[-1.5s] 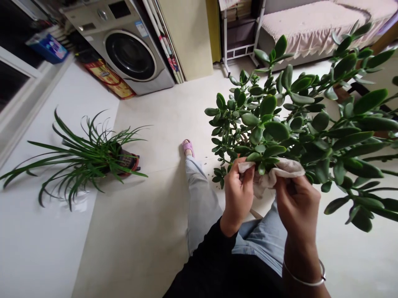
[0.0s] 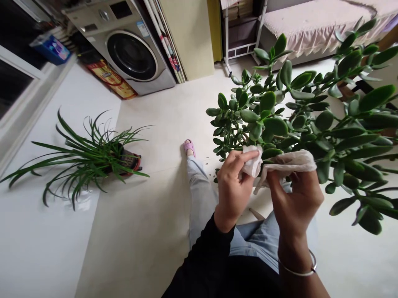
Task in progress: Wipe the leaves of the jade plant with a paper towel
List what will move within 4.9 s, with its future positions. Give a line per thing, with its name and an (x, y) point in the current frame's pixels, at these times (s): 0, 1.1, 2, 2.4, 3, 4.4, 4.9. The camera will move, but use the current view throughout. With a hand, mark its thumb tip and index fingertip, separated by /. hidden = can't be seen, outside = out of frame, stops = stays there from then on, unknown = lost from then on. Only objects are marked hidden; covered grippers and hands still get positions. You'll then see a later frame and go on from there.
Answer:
white paper towel: (277, 167) (294, 164) (275, 172) (272, 180) (269, 183) (285, 168) (283, 194)
left hand: (253, 163)/(261, 155) (246, 158)/(243, 144) (226, 167)/(229, 157) (219, 170)/(231, 167) (226, 175)/(228, 172) (250, 160)/(248, 159) (242, 153)/(243, 159)
right hand: (267, 169)/(277, 163) (291, 165)/(313, 147) (278, 160)/(282, 148) (289, 162)/(293, 152) (294, 160)/(300, 152) (286, 164)/(288, 154) (286, 189)/(281, 183)

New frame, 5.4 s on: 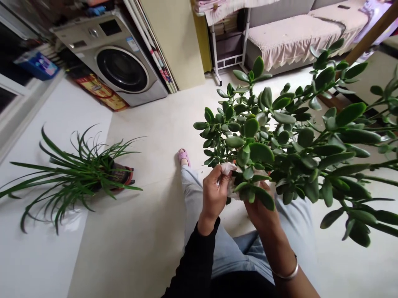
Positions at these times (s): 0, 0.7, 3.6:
white paper towel: (234, 185) (236, 185) (253, 179)
left hand: (231, 170)/(234, 173) (245, 169)/(242, 162) (252, 176)/(247, 172)

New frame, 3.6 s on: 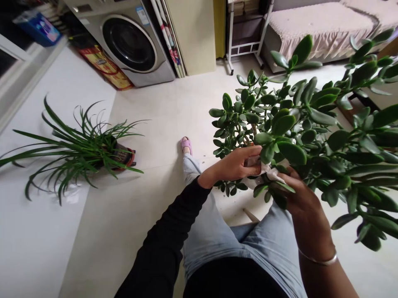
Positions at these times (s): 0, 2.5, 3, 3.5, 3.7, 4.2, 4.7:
white paper towel: (266, 173) (285, 157) (290, 157) (283, 159) stops
right hand: (269, 170)/(269, 170) (289, 172)/(280, 153) (287, 167)/(277, 150) (291, 169)/(268, 152) (296, 168)/(273, 148) stops

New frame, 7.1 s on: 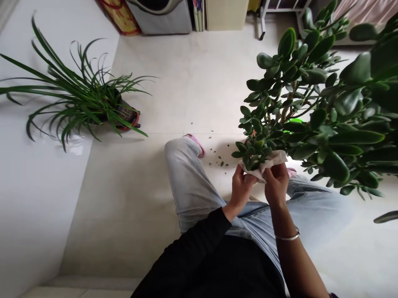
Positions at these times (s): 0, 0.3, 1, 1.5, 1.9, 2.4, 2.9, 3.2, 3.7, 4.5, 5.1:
white paper towel: (262, 168) (257, 174) (255, 167) (257, 170) (259, 171) (261, 174) (250, 176) (251, 172) (254, 173) (258, 169) (246, 171)
left hand: (261, 172)/(253, 166) (250, 173)/(249, 167) (256, 166)/(250, 165) (255, 169)/(253, 167) (254, 171)/(250, 168) (252, 175)/(248, 172) (238, 171)/(239, 167) (242, 160)/(244, 162) (249, 158)/(248, 161) (258, 165)/(253, 167) (234, 161)/(232, 159)
right hand: (262, 165)/(266, 161) (263, 164)/(263, 163) (256, 164)/(258, 166) (261, 165)/(262, 164) (265, 165)/(266, 166) (269, 169)/(271, 165) (254, 174)/(256, 167) (253, 171)/(248, 168) (252, 170)/(247, 170) (258, 167)/(254, 169) (259, 168)/(256, 168)

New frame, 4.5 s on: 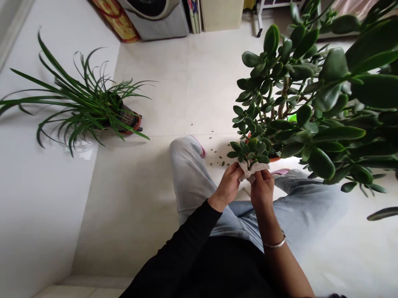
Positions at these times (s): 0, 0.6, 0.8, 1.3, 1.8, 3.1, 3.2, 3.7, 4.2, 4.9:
white paper towel: (252, 169) (241, 171) (242, 170) (240, 173) (236, 172) (238, 183) (241, 188) (257, 175) (249, 168) (251, 168)
left hand: (251, 164)/(248, 166) (228, 161)/(227, 159) (235, 155)/(232, 151) (236, 161)/(233, 157) (222, 155)/(222, 154) (221, 159)/(222, 161) (222, 166)/(223, 167) (231, 163)/(235, 168) unknown
right hand: (253, 166)/(250, 168) (254, 167)/(252, 168) (253, 168)/(251, 167) (242, 175)/(240, 173) (251, 173)/(247, 177) (248, 184)/(246, 182) (254, 186)/(252, 184) (270, 170)/(277, 159) (256, 158)/(262, 158) (266, 154)/(265, 152)

